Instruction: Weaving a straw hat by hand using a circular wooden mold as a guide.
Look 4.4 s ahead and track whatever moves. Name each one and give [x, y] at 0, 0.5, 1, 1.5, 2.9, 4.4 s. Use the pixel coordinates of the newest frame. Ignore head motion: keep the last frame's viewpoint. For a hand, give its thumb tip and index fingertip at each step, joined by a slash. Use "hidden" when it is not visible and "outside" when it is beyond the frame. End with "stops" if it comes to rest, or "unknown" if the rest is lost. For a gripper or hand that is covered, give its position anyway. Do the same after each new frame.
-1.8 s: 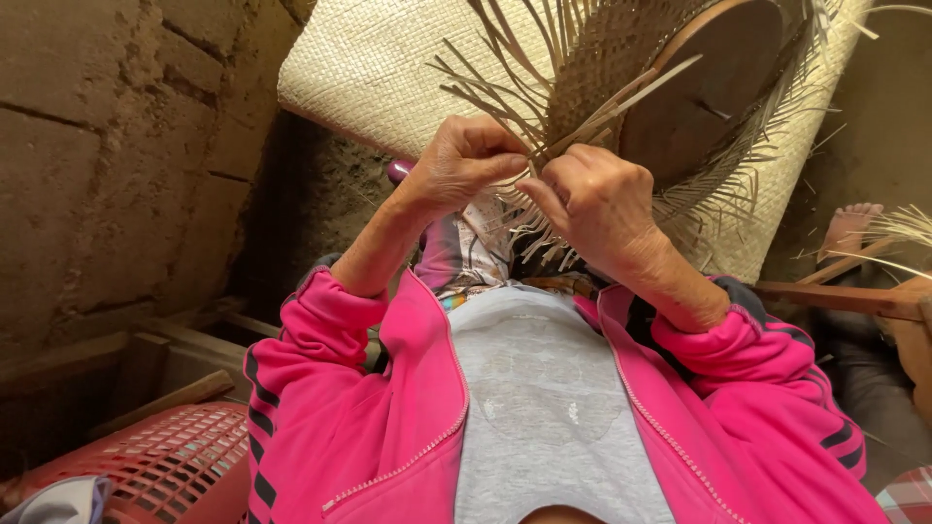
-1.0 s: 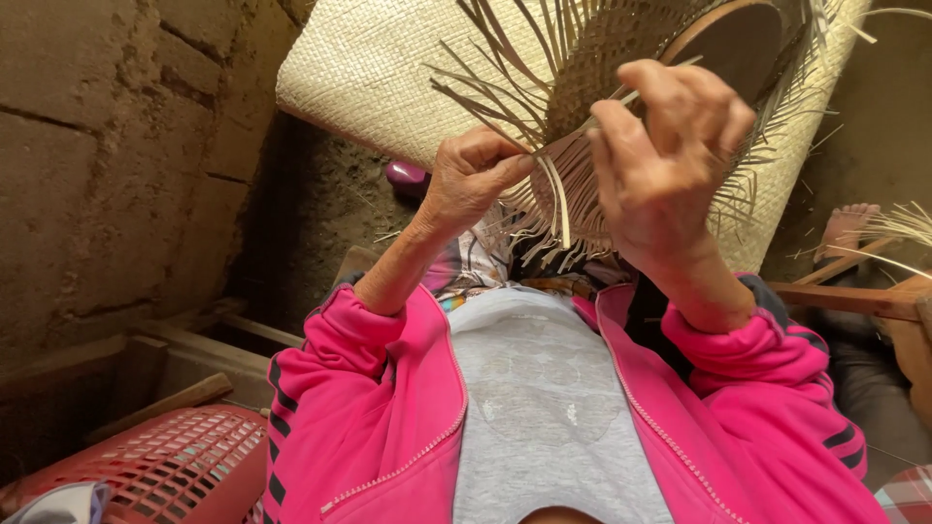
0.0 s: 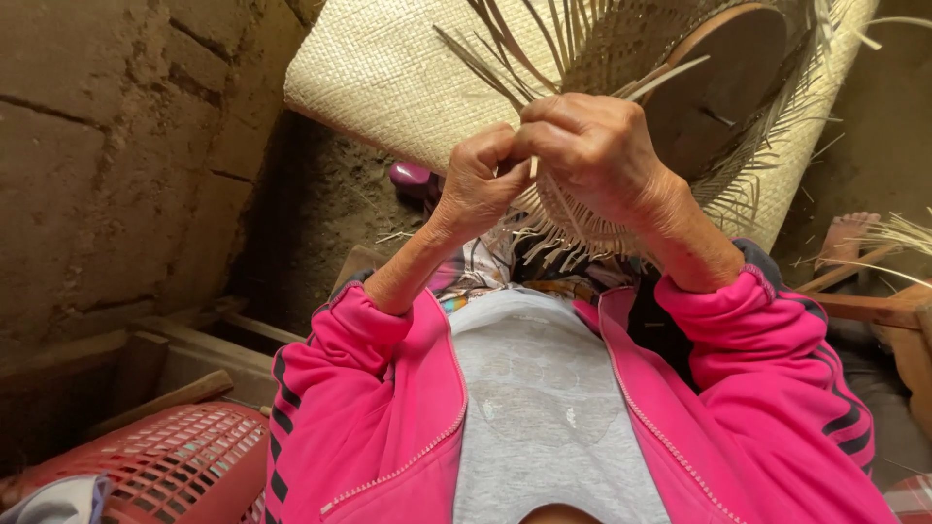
left hand: [537, 154]/[531, 160] [539, 155]/[544, 153] [548, 152]/[539, 161] [548, 151]/[550, 148] [540, 145]/[529, 156] [539, 153]/[532, 161]
right hand: [520, 137]/[520, 142] [548, 147]/[541, 157] [519, 146]/[530, 135] [545, 138]/[543, 137] [505, 200]/[504, 193] [584, 140]/[577, 129]

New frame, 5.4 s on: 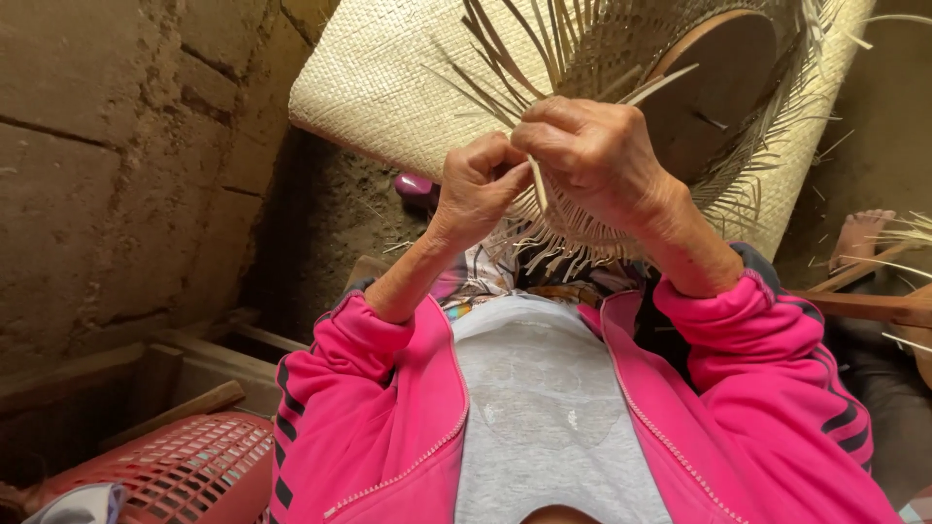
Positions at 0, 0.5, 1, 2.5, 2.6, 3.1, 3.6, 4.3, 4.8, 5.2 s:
partly woven straw hat: [670, 116] [669, 115] [671, 115] [701, 114] [688, 114] [638, 92] [662, 115] [686, 122] [684, 117] [683, 114]
left hand: [537, 160]/[534, 161] [539, 157]/[536, 159] [548, 154]/[529, 173] [559, 160]/[552, 171] [547, 155]/[544, 167] [536, 160]/[532, 148] [550, 155]/[537, 150] [561, 155]/[548, 160] [546, 168]/[540, 163] [545, 168]/[551, 167]
right hand: [519, 142]/[521, 143] [547, 177]/[544, 163] [528, 135]/[536, 139] [550, 222]/[556, 218] [553, 217]/[551, 215] [524, 201]/[532, 195] [545, 189]/[534, 180] [527, 197]/[520, 196] [555, 183]/[541, 162] [532, 182]/[550, 191]

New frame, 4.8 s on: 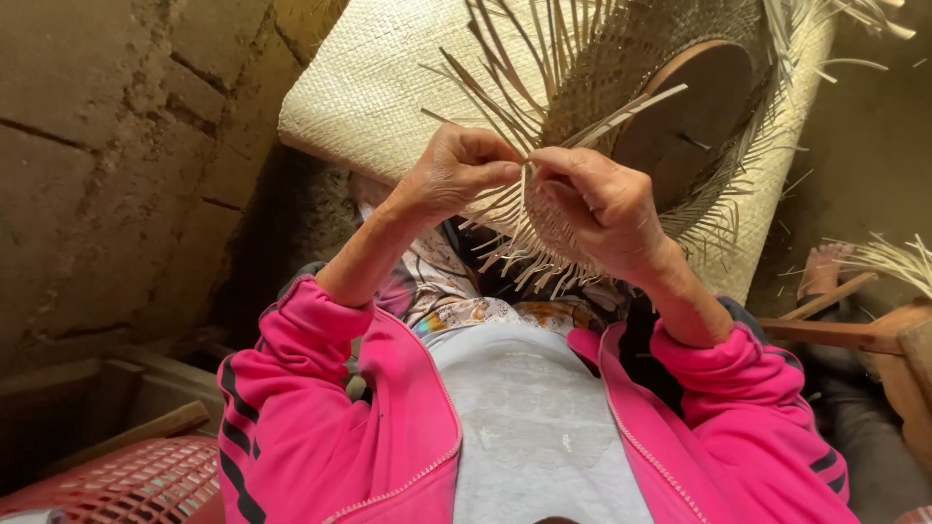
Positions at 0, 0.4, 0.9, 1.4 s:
right hand: [539, 182]/[526, 161] [516, 185]/[533, 196] [541, 156]/[547, 159] [525, 161]/[524, 149]

